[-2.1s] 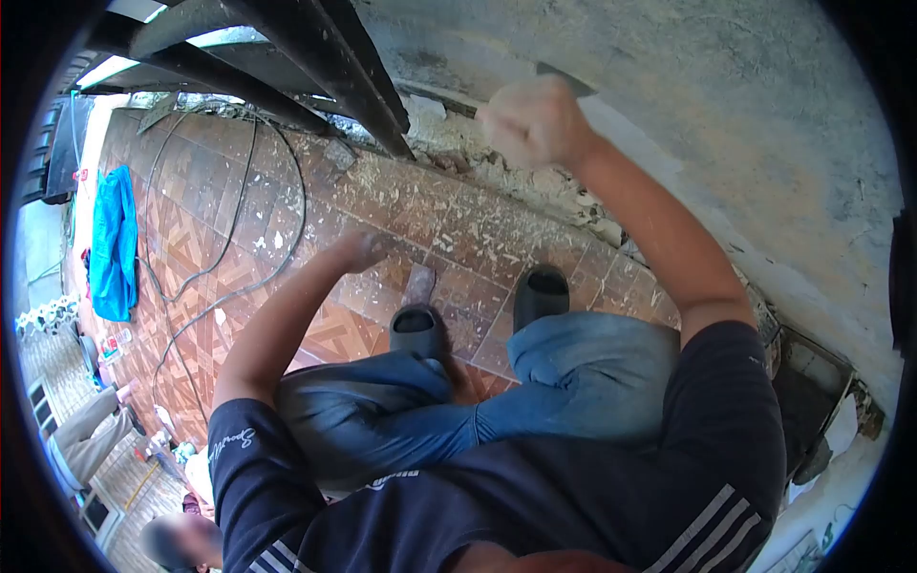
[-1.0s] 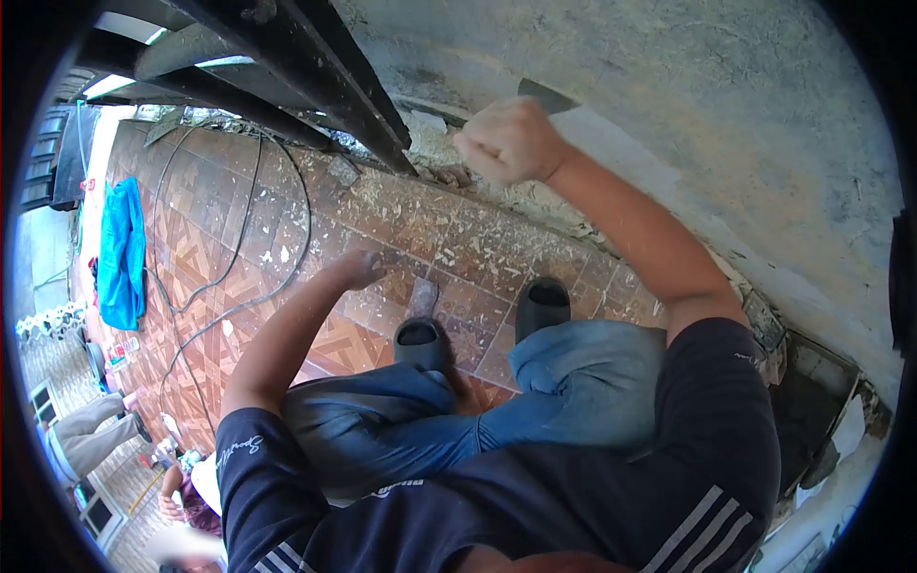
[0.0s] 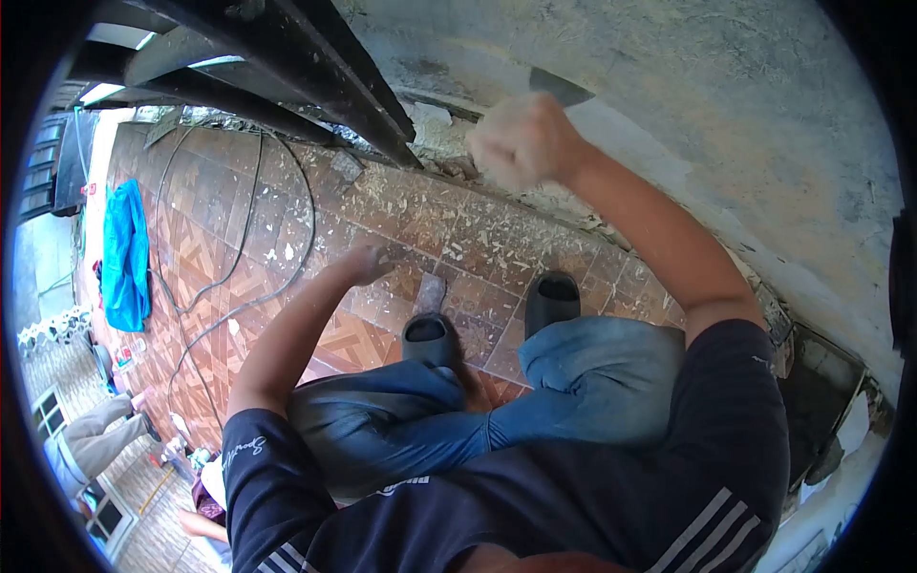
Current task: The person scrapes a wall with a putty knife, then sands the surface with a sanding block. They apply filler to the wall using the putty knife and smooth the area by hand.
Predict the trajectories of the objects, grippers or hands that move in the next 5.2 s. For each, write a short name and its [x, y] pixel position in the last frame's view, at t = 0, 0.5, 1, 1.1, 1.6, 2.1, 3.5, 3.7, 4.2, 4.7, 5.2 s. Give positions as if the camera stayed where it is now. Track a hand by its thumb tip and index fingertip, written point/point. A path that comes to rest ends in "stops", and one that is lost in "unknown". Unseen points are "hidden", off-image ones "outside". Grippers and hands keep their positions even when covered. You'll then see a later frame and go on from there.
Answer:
putty knife with wooden handle: [549, 92] [531, 94] [536, 89] [544, 90] [541, 94] [539, 92] [543, 97] [552, 88] [544, 90] [566, 97] [587, 100]
right hand: [476, 142]/[512, 154] [458, 139]/[488, 150] [457, 136]/[482, 144] [463, 136]/[488, 145] [455, 134]/[479, 147] [454, 120]/[490, 136] [475, 133]/[508, 146] [475, 123]/[513, 137] [471, 140]/[507, 150] [479, 153]/[516, 166] [489, 148]/[525, 161]

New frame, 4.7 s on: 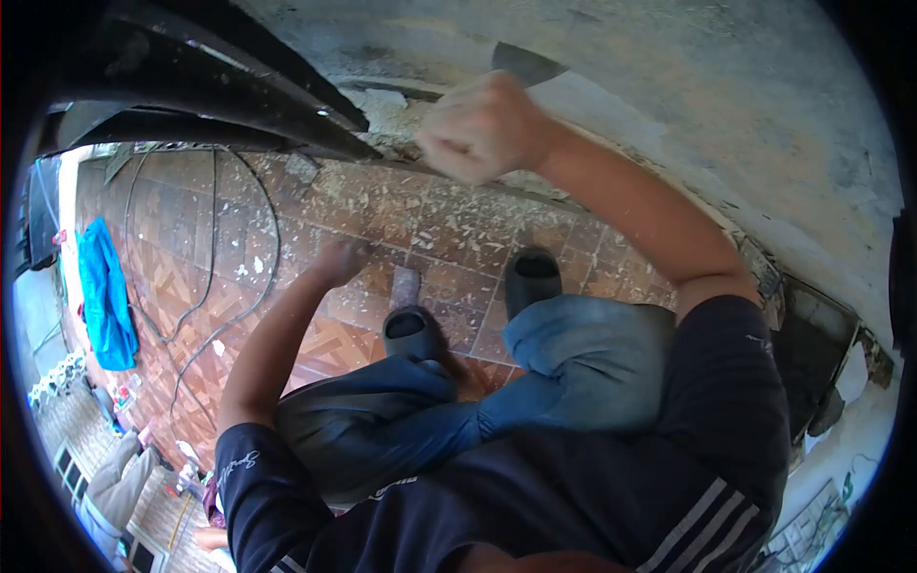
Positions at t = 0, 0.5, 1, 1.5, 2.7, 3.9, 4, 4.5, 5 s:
putty knife with wooden handle: [519, 70] [544, 72] [515, 94] [505, 80] [509, 67] [436, 195] [412, 222] [444, 234] [492, 123]
left hand: [366, 256]/[367, 246] [364, 258]/[362, 248] [362, 263]/[359, 250] [366, 267]/[366, 249] [366, 266]/[362, 253] [393, 256]/[379, 226] [413, 247]/[393, 209] [415, 254]/[413, 236] [412, 210]/[405, 200]
right hand: [425, 148]/[468, 156] [433, 143]/[478, 151] [441, 157]/[473, 165] [416, 140]/[456, 152] [421, 117]/[450, 130] [405, 144]/[431, 163] [397, 142]/[416, 167] [458, 234]/[469, 224] [519, 138]/[519, 109]

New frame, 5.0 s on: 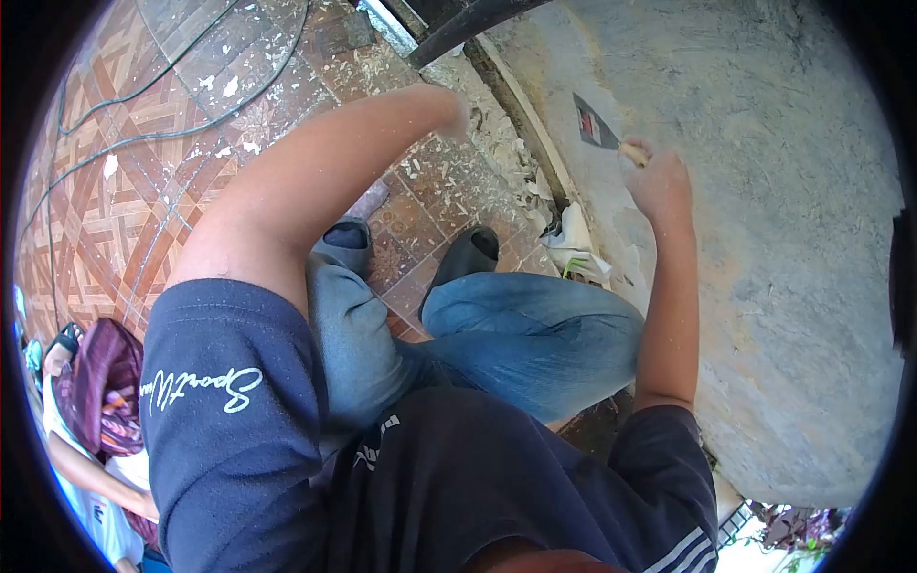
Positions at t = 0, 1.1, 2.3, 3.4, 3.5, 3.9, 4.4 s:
putty knife with wooden handle: [608, 136] [600, 110] [655, 95] [656, 83] [667, 91] [648, 85] [645, 87]
left hand: [460, 137]/[450, 125] [400, 120]/[389, 108] [363, 137]/[333, 137] [341, 137]/[315, 139] [344, 143]/[318, 143] [339, 149]/[314, 150] [335, 144]/[310, 143]
right hand: [622, 158]/[627, 143] [570, 84]/[580, 129] [616, 68]/[620, 101] [621, 52]/[615, 80] [639, 66]/[627, 91] [612, 67]/[605, 94] [606, 45]/[602, 69]

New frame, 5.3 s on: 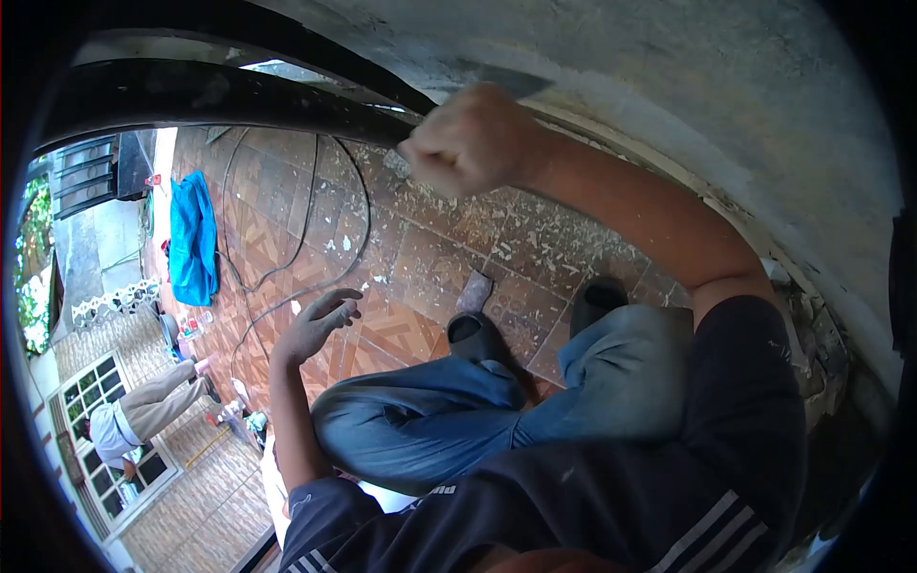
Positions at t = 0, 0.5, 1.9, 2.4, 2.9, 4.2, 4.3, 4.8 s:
putty knife with wooden handle: [506, 85] [497, 70] [517, 82] [513, 62] [525, 65] [494, 74] [509, 60] [502, 59]
right hand: [418, 144]/[460, 154] [398, 135]/[444, 144] [422, 133]/[460, 146] [415, 121]/[455, 131] [425, 118]/[467, 131] [404, 131]/[443, 137] [409, 122]/[447, 131] [401, 124]/[441, 132]

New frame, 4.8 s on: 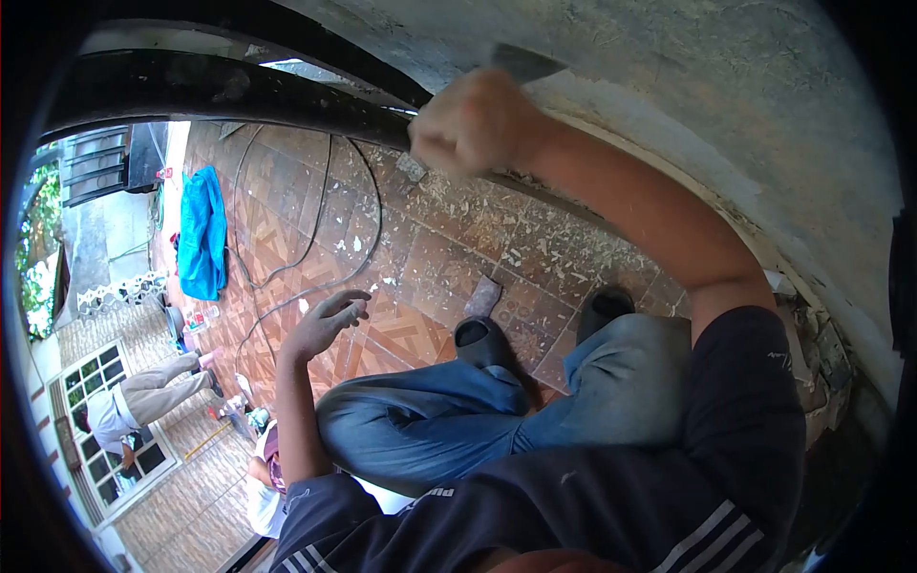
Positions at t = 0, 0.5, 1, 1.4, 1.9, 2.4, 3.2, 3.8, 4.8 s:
putty knife with wooden handle: [519, 67] [500, 80] [494, 72] [508, 64] [513, 64] [515, 68] [499, 62] [510, 60] [482, 57]
right hand: [419, 127]/[457, 136] [419, 140]/[442, 145] [405, 142]/[426, 147] [409, 145]/[435, 146] [411, 136]/[432, 139] [409, 136]/[429, 138] [406, 130]/[426, 131] [402, 120]/[417, 121] [393, 124]/[414, 124]

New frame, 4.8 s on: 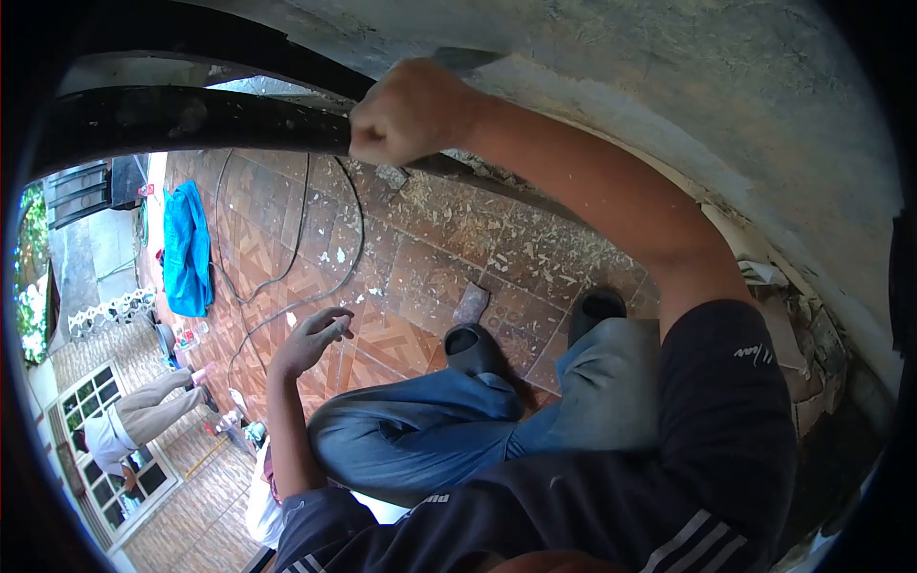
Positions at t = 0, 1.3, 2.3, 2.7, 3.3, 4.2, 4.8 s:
putty knife with wooden handle: [458, 62] [484, 64] [491, 75] [470, 70] [498, 91] [526, 102] [563, 106]
right hand: [366, 139]/[388, 138] [368, 147]/[387, 146] [397, 141]/[415, 139] [385, 154]/[402, 152] [421, 159]/[438, 163] [446, 173]/[469, 177] [476, 143]/[490, 148]

